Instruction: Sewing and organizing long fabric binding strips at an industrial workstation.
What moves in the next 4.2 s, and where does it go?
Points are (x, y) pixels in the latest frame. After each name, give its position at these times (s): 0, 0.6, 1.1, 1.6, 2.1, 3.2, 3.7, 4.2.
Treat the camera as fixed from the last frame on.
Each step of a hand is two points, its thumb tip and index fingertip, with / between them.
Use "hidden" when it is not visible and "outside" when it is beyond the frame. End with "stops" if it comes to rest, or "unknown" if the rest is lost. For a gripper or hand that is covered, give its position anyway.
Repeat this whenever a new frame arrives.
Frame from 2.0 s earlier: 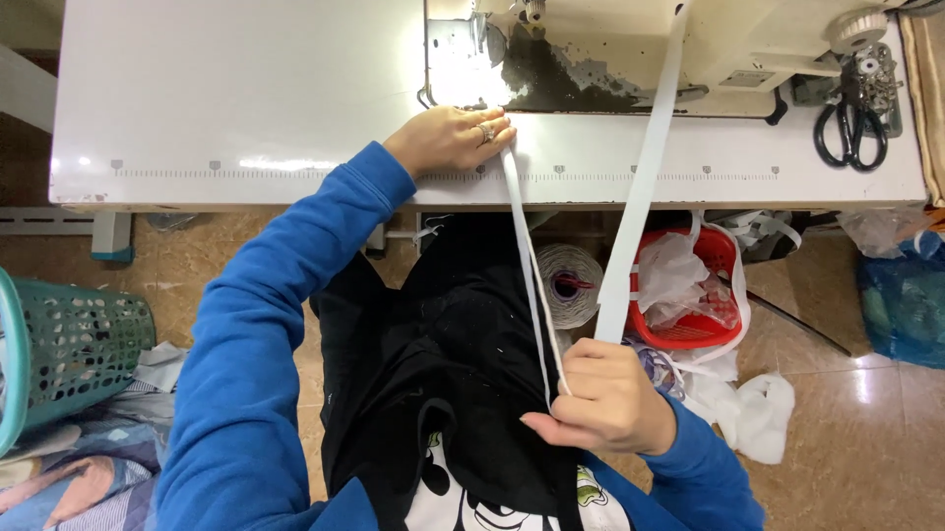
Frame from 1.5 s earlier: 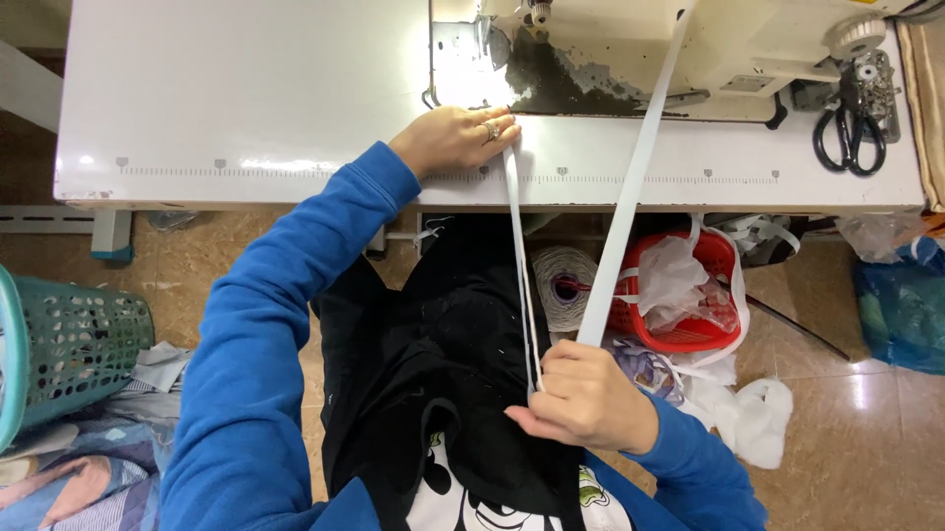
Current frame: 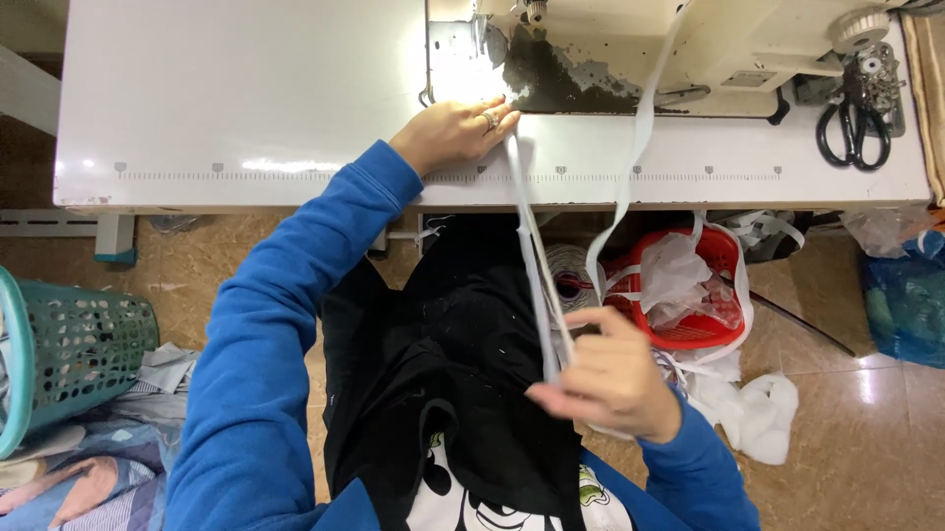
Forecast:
white fabric binding strip: (530, 258) (526, 249) (532, 228) (517, 203) (531, 202) (512, 264) (532, 270) (513, 265)
thin white piping cord: (555, 302) (545, 294) (551, 260) (531, 225) (548, 210) (534, 315) (563, 325) (527, 333)
left hand: (475, 121)/(516, 115) (469, 114)/(515, 103) (476, 116)/(521, 107) (475, 118)/(518, 103) (507, 218)/(524, 185) (493, 183)/(495, 170) (490, 149)/(504, 142) (495, 149)/(516, 143)
right hand: (527, 393)/(570, 403) (524, 371)/(558, 375) (519, 314)/(548, 325) (505, 263)/(532, 277) (529, 249)/(547, 261) (510, 394)/(553, 419) (528, 398)/(569, 419) (501, 396)/(549, 412)

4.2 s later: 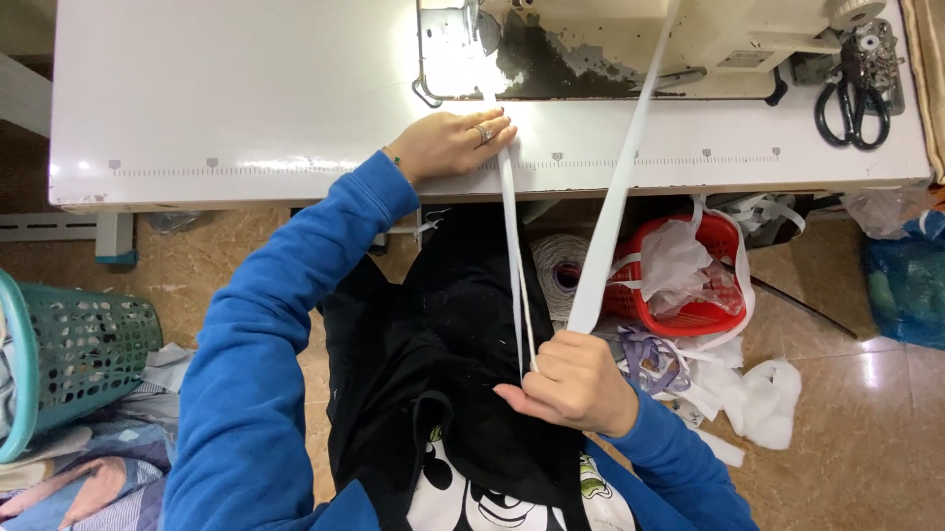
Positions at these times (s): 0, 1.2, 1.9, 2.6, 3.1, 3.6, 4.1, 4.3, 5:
white fabric binding strip: (512, 251) (531, 257) (527, 245) (534, 228) (519, 246) (531, 245) (515, 244) (539, 238) (521, 232)
thin white piping cord: (527, 317) (555, 307) (551, 292) (562, 271) (539, 307) (560, 291) (531, 299) (568, 290) (542, 272)
left hand: (492, 136)/(513, 129) (476, 132)/(509, 122) (477, 113)/(513, 104) stops
right hand: (502, 380)/(550, 395) (519, 385)/(570, 393) (521, 364)/(556, 374) (533, 341)/(565, 356) (510, 379)/(554, 383) (525, 370)/(561, 380) (507, 374)/(544, 374) (536, 365)/(568, 376) (518, 330)/(553, 343)

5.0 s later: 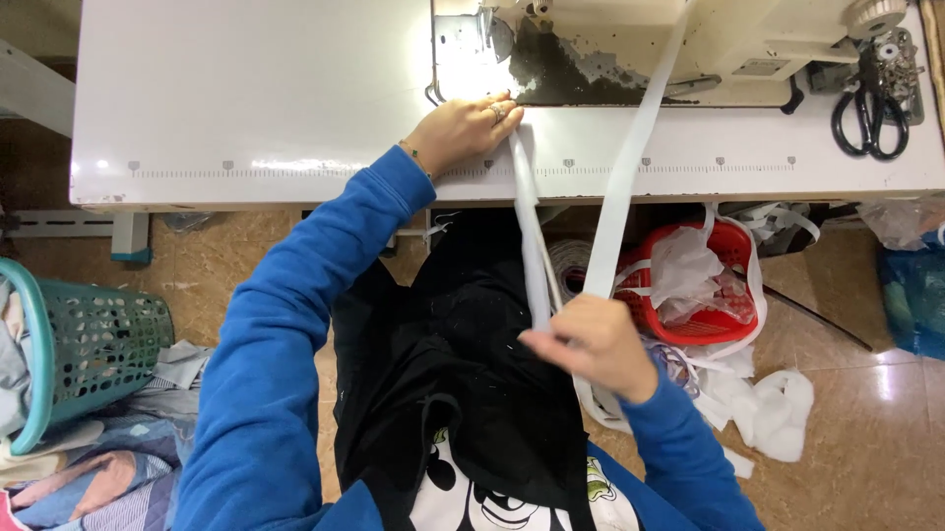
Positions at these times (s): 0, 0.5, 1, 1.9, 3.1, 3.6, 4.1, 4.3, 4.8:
white fabric binding strip: (530, 236) (549, 174) (547, 191) (604, 228) (539, 277) (516, 255) (515, 262) stops
thin white piping cord: (551, 277) (575, 195) (564, 201) (613, 220) (567, 338) (532, 316) (528, 323) (544, 320) (538, 325)
left hand: (485, 120)/(522, 110) (477, 93)/(518, 75) (580, 260)/(557, 222) (700, 360)/(704, 350) (497, 126)/(505, 116) (486, 145)/(516, 140) (488, 143)/(516, 139) stops
right hand: (526, 335)/(560, 349) (553, 221)/(568, 251) (558, 244)/(573, 260) (609, 300)/(659, 305) (535, 418)/(582, 425) (498, 371)/(556, 395) (492, 384)/(547, 397) (502, 385)/(556, 399) (503, 384)/(552, 398)

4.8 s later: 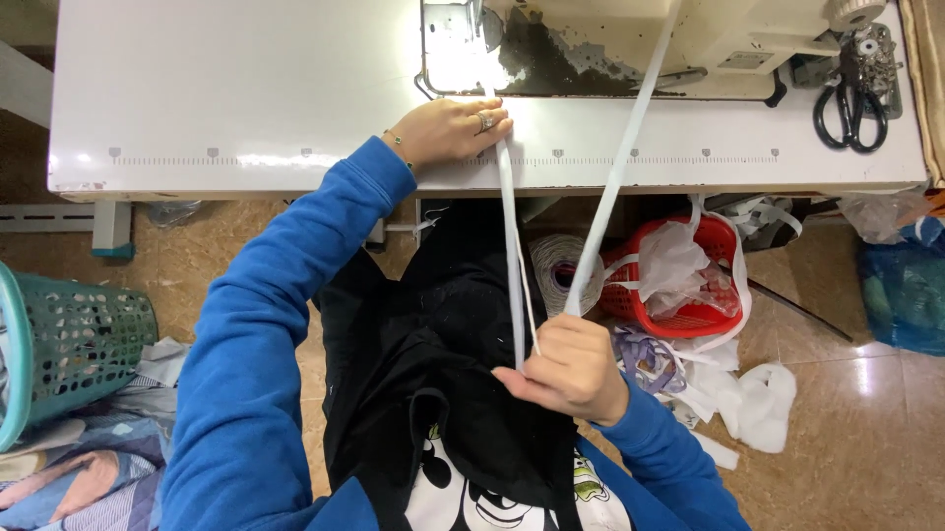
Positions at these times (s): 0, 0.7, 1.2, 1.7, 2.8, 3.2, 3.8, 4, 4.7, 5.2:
white fabric binding strip: (512, 251) (514, 247) (523, 251) (509, 251) (506, 247) (520, 244) (514, 247) (529, 241) (524, 231) (509, 240)
thin white piping cord: (530, 307) (532, 299) (545, 302) (518, 310) (517, 305) (538, 295) (530, 305) (555, 287) (552, 275) (525, 293)
left hand: (485, 127)/(508, 122) (492, 140)/(513, 129) (491, 139)/(513, 130) (491, 139)/(510, 130) (490, 139)/(514, 132) (485, 122)/(506, 114) (473, 119)/(511, 111) (470, 115)/(511, 105) (475, 95)/(511, 80) (488, 126)/(514, 116)
right hand: (496, 365)/(544, 379) (506, 357)/(545, 372) (514, 362)/(552, 377) (493, 368)/(530, 374) (488, 368)/(531, 377) (510, 365)/(549, 377) (502, 373)/(545, 380) (517, 357)/(555, 371) (516, 339)/(558, 358) (503, 348)/(536, 358)

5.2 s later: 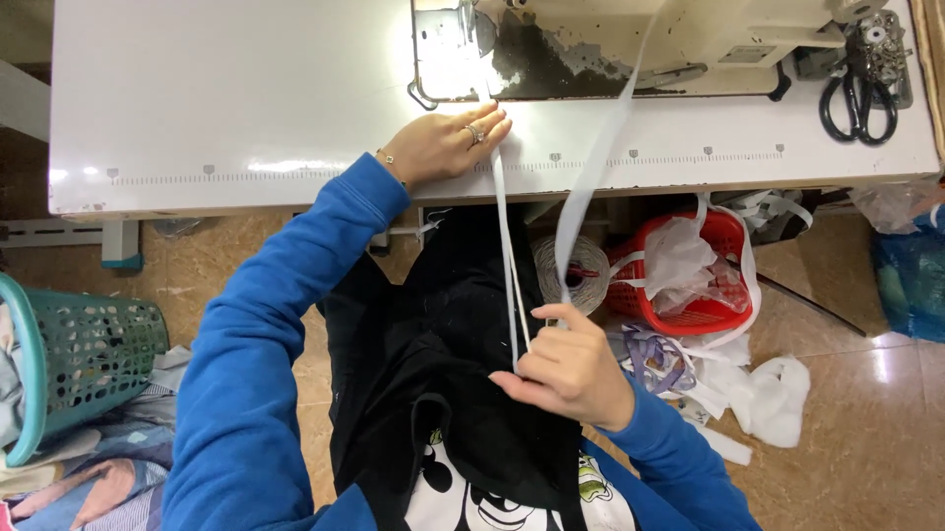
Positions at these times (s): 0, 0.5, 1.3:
white fabric binding strip: (505, 251) (529, 238) (512, 253)
thin white piping cord: (521, 307) (555, 293) (529, 311)
left hand: (483, 134)/(508, 123) (467, 94)/(501, 81) (470, 123)/(507, 112)
right hand: (499, 363)/(533, 372) (524, 358)/(563, 369) (502, 374)/(537, 379)

